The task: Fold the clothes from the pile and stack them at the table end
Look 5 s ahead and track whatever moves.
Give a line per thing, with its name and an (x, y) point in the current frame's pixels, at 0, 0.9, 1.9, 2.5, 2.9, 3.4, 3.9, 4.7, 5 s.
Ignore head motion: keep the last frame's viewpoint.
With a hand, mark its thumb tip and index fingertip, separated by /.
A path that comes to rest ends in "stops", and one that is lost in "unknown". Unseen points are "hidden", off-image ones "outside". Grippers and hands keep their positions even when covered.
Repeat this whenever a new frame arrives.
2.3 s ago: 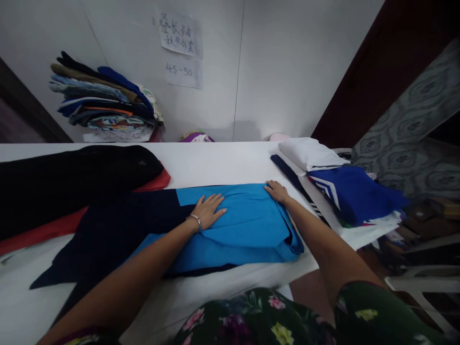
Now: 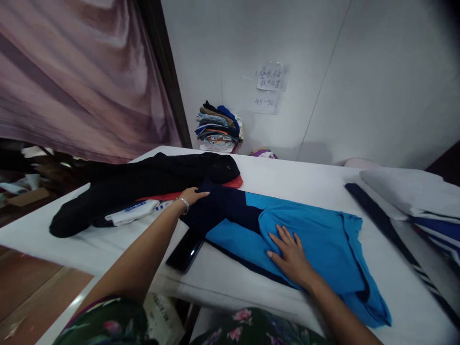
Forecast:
navy and bright blue long-sleeved shirt: (266, 233) (302, 239) (317, 249) (315, 246) (308, 246) (308, 245) (308, 245) (307, 245) (311, 235)
left hand: (210, 193)/(203, 194) (330, 201)/(317, 195) (376, 225)/(357, 225) (303, 226)/(299, 211) (291, 197)/(290, 194) (285, 192)/(283, 195) (290, 187)/(284, 194) (293, 190)/(291, 191) (365, 313)/(359, 286)
right hand: (270, 249)/(269, 231) (306, 220)/(299, 216) unknown

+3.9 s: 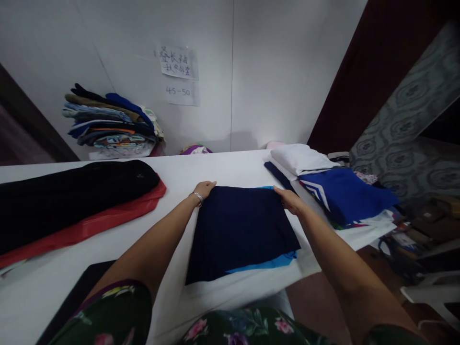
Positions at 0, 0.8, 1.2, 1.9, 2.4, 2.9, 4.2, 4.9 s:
navy and bright blue long-sleeved shirt: (242, 230) (242, 230) (241, 221) (240, 225) (241, 225) (243, 221) (243, 229) (243, 228)
left hand: (217, 182)/(212, 191) (221, 184)/(220, 186) (280, 266)/(276, 246) (282, 261)/(277, 255) (289, 256)/(288, 256) (281, 248)/(277, 240) (224, 202)/(214, 194) (220, 202)/(208, 196)

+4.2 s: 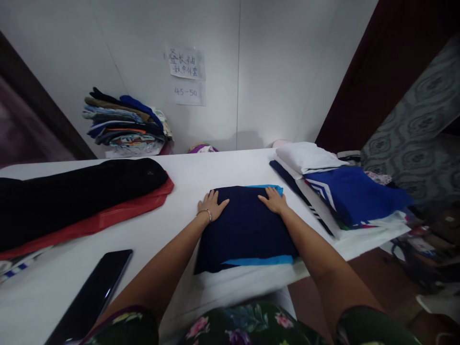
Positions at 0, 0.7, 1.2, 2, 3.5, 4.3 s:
navy and bright blue long-sleeved shirt: (247, 226) (247, 226) (247, 225) (222, 210) (220, 217) (219, 216)
left hand: (229, 200)/(219, 192) (224, 199)/(213, 193) (213, 205)/(204, 199) (198, 205)/(183, 198) (217, 242)/(221, 241) (219, 246)/(220, 251)
right hand: (257, 196)/(262, 187) (261, 196)/(266, 187) (271, 195)/(274, 189) (252, 193)/(262, 181) (267, 217)/(267, 213) (263, 222)/(264, 210)

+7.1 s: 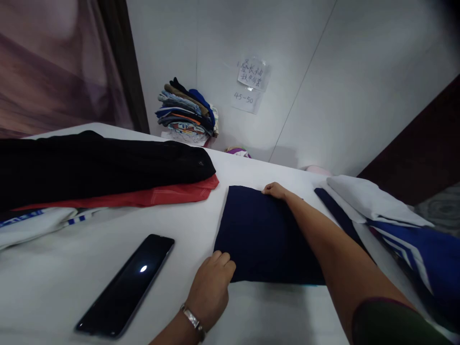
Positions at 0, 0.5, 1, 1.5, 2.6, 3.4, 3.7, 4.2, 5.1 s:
left hand: (215, 284)/(227, 287) (214, 284)/(228, 286) (214, 284)/(228, 286) (214, 284)/(228, 285) (215, 277)/(227, 283) (222, 272)/(229, 284) (221, 278)/(232, 283) (244, 274)/(248, 251) (260, 206)/(249, 197)
right hand: (263, 192)/(264, 195) (259, 187)/(262, 192) (258, 189)/(256, 190) (250, 187)/(252, 191) (279, 192)/(283, 196) (277, 202)/(282, 196) (278, 202)/(281, 197) (294, 240)/(293, 223) (293, 240)/(292, 223)

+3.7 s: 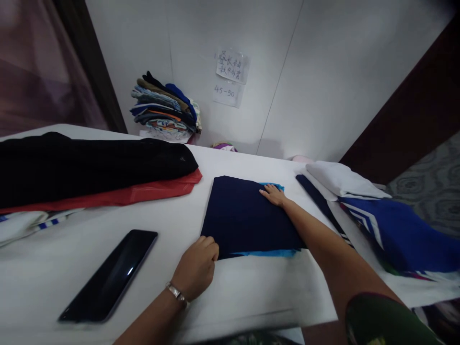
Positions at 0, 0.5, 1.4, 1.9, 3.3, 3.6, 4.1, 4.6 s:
left hand: (204, 261)/(214, 264) (227, 255)/(230, 236) (242, 196)/(232, 188) (241, 187)/(231, 179) (241, 197)/(231, 189) (237, 210)/(228, 197) (237, 210)/(229, 196) (230, 206)/(220, 194)
right hand: (259, 190)/(263, 186) (273, 222)/(273, 208) (272, 222)/(272, 207) (272, 222)/(273, 207) (261, 191)/(264, 185) (261, 189)/(264, 185) (269, 217)/(273, 205) (290, 221)/(294, 213)

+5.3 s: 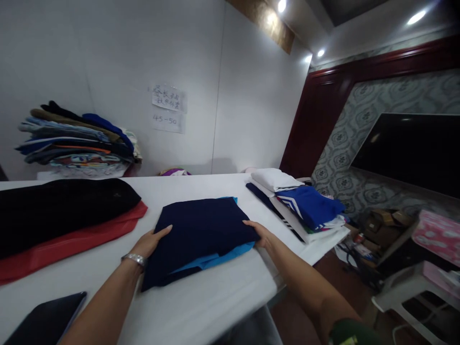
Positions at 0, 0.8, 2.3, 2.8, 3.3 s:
navy and bright blue long-sleeved shirt: (201, 237) (207, 236) (228, 212) (298, 167) (312, 184)
right hand: (243, 222)/(240, 226) (244, 226)/(242, 228) (260, 211)/(256, 208) (324, 167)/(320, 165) unknown

